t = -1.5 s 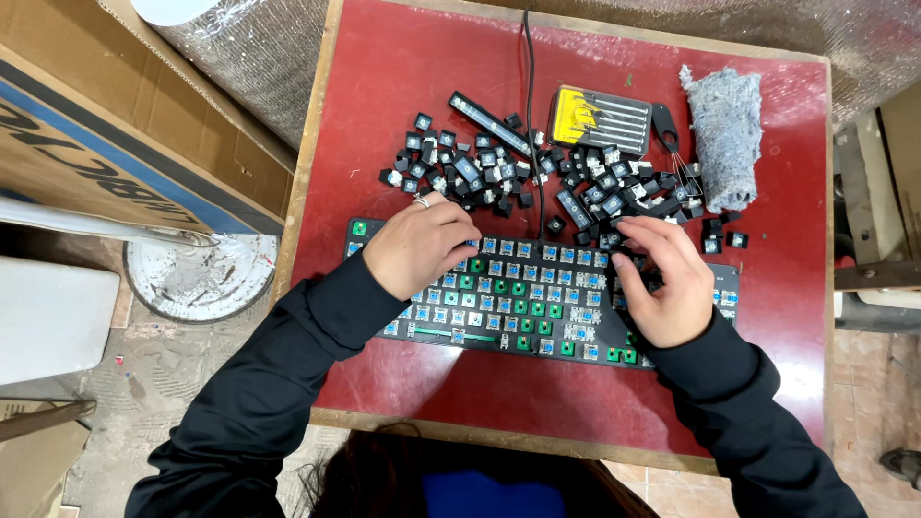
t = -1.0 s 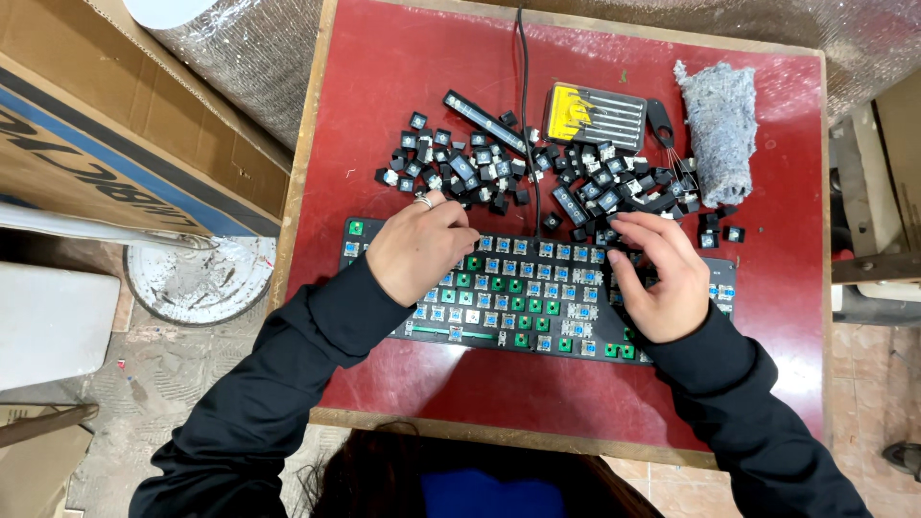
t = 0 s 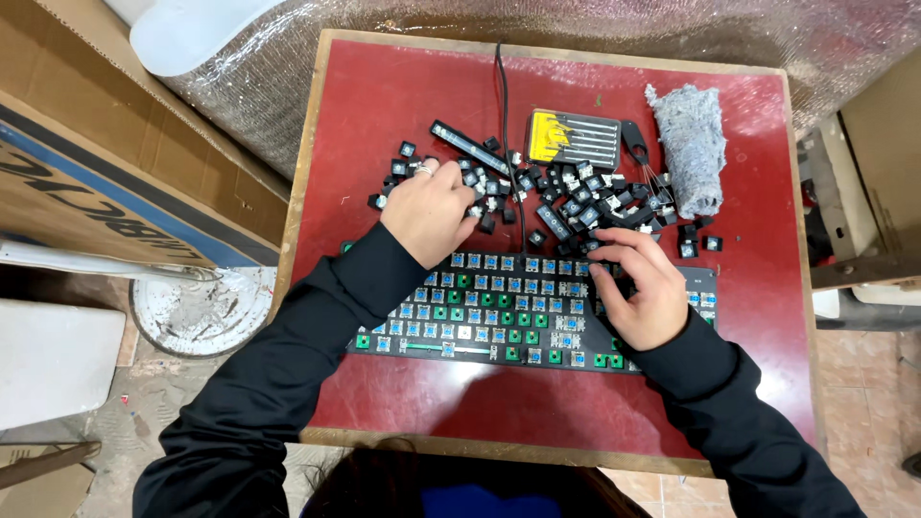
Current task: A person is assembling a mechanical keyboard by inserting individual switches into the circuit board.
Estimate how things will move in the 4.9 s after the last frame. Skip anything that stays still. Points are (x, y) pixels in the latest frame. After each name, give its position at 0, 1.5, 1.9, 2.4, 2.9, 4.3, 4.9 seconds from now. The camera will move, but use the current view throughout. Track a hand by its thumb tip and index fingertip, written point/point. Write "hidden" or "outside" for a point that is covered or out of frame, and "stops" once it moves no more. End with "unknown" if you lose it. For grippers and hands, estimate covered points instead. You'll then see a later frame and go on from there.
blue-stem keyboard switch: hidden (461, 220) (483, 253) (494, 253) (493, 248) (407, 260) (403, 264)
left hand: (470, 218)/(465, 203) (454, 226)/(458, 203) (477, 249)/(505, 248) (489, 253)/(513, 240) (475, 249)/(489, 226) (355, 250)/(355, 244) (354, 243)/(353, 240)
right hand: (597, 259)/(593, 255) (567, 241)/(572, 220) (532, 260)/(530, 242) (522, 243)/(509, 240) (489, 250)/(488, 243) (413, 262)/(409, 245) (411, 257)/(400, 257)

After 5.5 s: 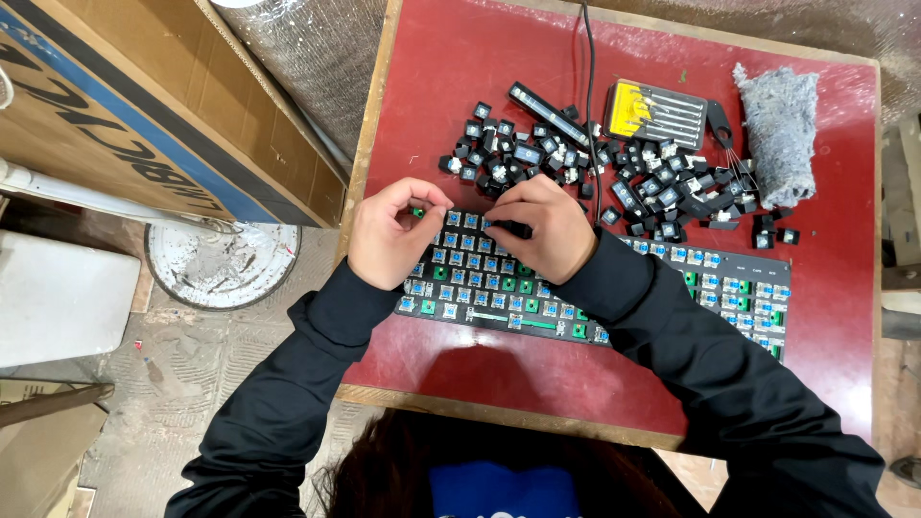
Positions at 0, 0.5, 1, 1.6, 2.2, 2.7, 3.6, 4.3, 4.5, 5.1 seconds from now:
black keycap: hidden hidden hidden hidden hidden hidden hidden (502, 236) (425, 208) hidden
left hand: (439, 208)/(445, 202) (442, 203)/(439, 198) (451, 211)/(446, 203) (451, 212)/(449, 208) (451, 212)/(450, 206) (442, 175)/(446, 154) (491, 203)/(502, 182) (499, 234)/(497, 235) (460, 211)/(453, 216) (527, 232)/(524, 194)
right hand: (492, 224)/(488, 216) (492, 222)/(492, 217) (492, 218)/(490, 214) (494, 216)/(492, 215) (484, 220)/(492, 223) (536, 233)/(538, 228) (495, 208)/(495, 194) (507, 236)/(505, 230) (541, 219)/(538, 214) (560, 226)/(537, 213)

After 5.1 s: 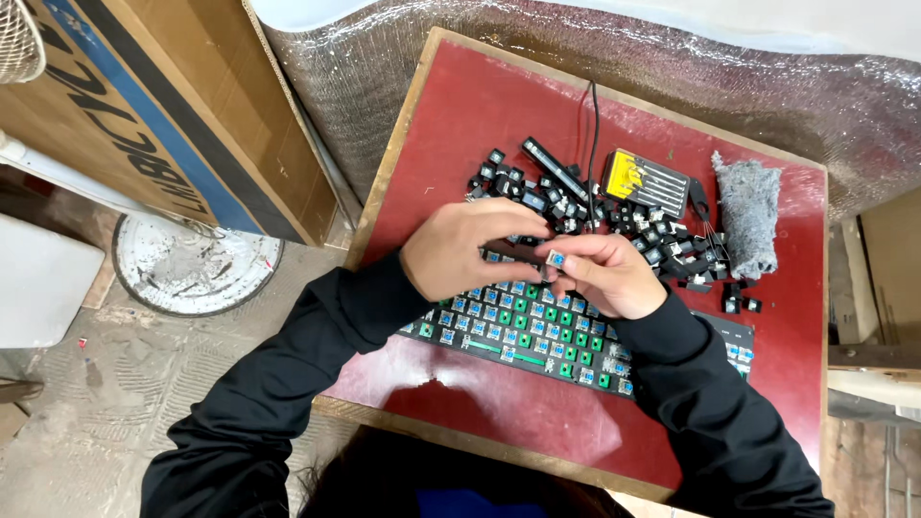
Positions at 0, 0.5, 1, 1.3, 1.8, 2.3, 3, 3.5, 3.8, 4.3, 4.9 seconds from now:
blue-stem keyboard switch: (555, 259) (518, 265) (437, 231) hidden hidden hidden hidden hidden hidden (423, 234) (423, 234)
blue-stem keyboard switch: hidden hidden hidden hidden hidden hidden hidden hidden (599, 256) (604, 257) (565, 233)
black keycap: hidden hidden hidden hidden hidden hidden hidden hidden (598, 260) (604, 262) (622, 247)
left hand: (543, 266)/(545, 231) (524, 275)/(522, 259) (437, 240)/(435, 224) (442, 241)/(442, 230) (441, 232)/(440, 230) (438, 230)/(442, 227) (500, 203)/(510, 210) (503, 216)/(503, 209) (597, 262)/(607, 248) (609, 262)/(631, 252) (564, 233)/(584, 217)
right hand: (565, 266)/(544, 252) (530, 275)/(519, 253) (590, 312)/(579, 291) (627, 330)/(616, 318) (638, 330)/(629, 322) (634, 331)/(623, 325) (627, 336)/(613, 331) (630, 307)/(618, 301) (596, 274)/(581, 246) (604, 269)/(594, 245) (618, 255)/(632, 236)

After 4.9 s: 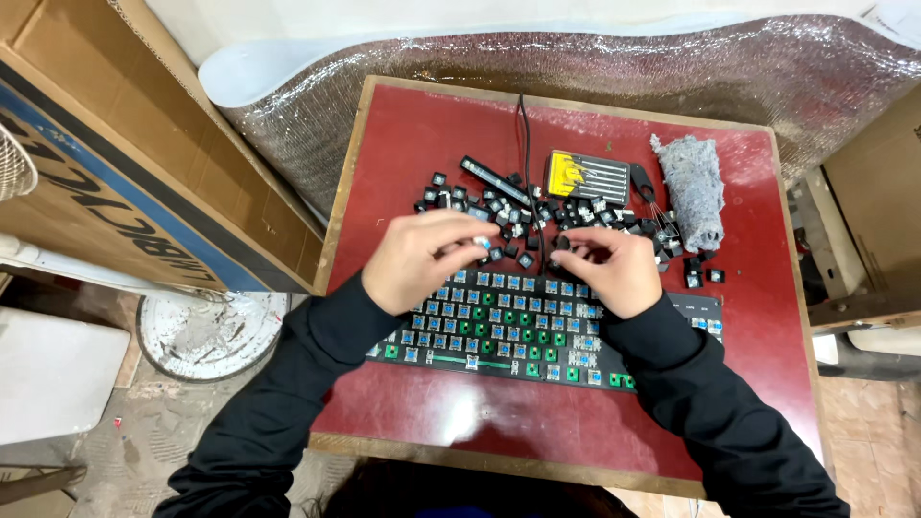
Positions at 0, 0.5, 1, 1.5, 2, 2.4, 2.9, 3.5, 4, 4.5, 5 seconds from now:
blue-stem keyboard switch: (482, 243) (491, 295) (488, 297) (493, 297) hidden hidden hidden hidden hidden hidden hidden
blue-stem keyboard switch: hidden hidden hidden hidden hidden hidden hidden hidden hidden (574, 275) (535, 314)
left hand: (482, 244)/(495, 225) (496, 297)/(498, 285) (494, 298)/(491, 292) (495, 295)/(494, 294) (494, 294)/(492, 293) (496, 293)/(489, 294) (515, 257)/(509, 254) (525, 222)/(520, 226) (612, 301)/(602, 303) (564, 278)/(563, 270) (526, 309)/(538, 306)
right hand: (559, 254)/(569, 234) (602, 297)/(597, 285) (603, 310)/(597, 307) (604, 308)/(599, 309) (603, 310)/(598, 311) (601, 309)/(597, 311) (603, 313)/(599, 313) (604, 316)/(598, 312) (601, 315)/(600, 303) (627, 311)/(619, 305) (612, 306)/(612, 286)

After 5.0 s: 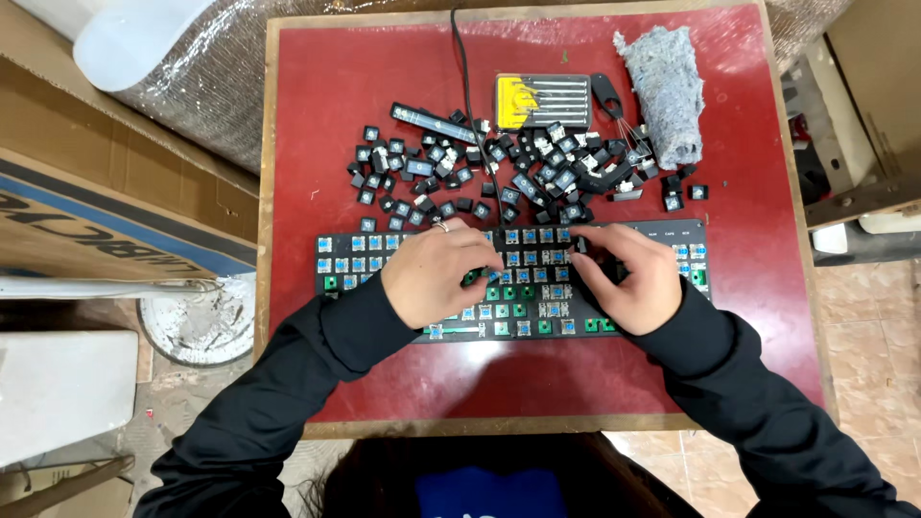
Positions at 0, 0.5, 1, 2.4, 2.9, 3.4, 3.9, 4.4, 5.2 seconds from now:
blue-stem keyboard switch: hidden hidden hidden hidden (506, 166) (542, 207) (544, 210) (493, 169) (471, 275)
black keycap: hidden hidden hidden hidden hidden (545, 210) (556, 208) (555, 183) hidden
left hand: (481, 271)/(494, 266) (488, 290)/(485, 272) (488, 278)/(484, 278) (500, 158)/(498, 161) (497, 173)/(508, 164) (545, 220)/(562, 196) (546, 216)/(555, 205) (491, 155)/(504, 152) (447, 244)/(445, 219)
right hand: (576, 254)/(573, 232) (576, 255)/(572, 235) (574, 257)/(572, 237) (568, 255)/(566, 233) (547, 211)/(542, 189) (549, 224)/(542, 197) (552, 224)/(541, 203) (555, 188)/(552, 169) (476, 270)/(472, 261)

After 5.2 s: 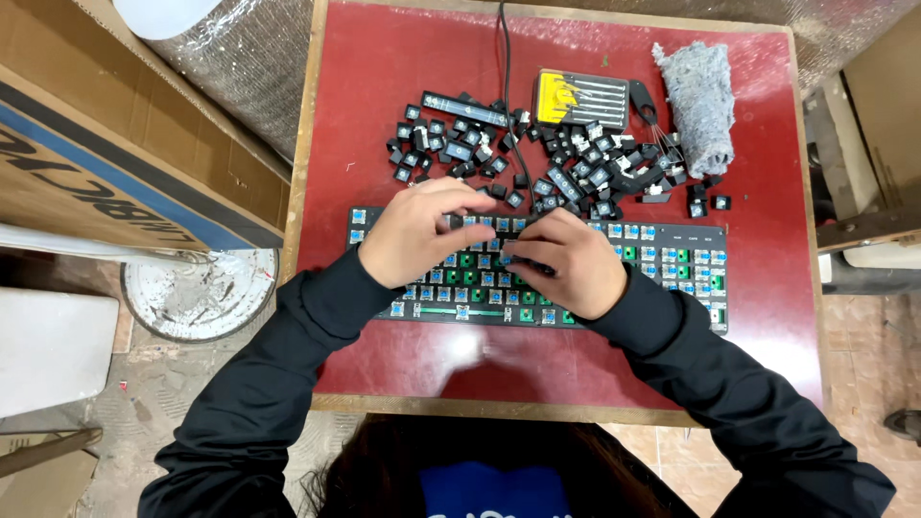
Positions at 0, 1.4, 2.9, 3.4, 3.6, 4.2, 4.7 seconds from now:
left hand: (492, 225)/(488, 202) (505, 251)/(492, 254) (477, 151)/(488, 160) (573, 206)/(560, 196) (561, 215)/(552, 208) (541, 259)/(520, 240) (484, 239)/(490, 220)
right hand: (512, 255)/(510, 246) (543, 254)/(541, 245) (577, 274)/(571, 264) (554, 216)/(547, 203) (547, 227)/(544, 220) (533, 255)/(534, 258) (590, 194)/(594, 167)

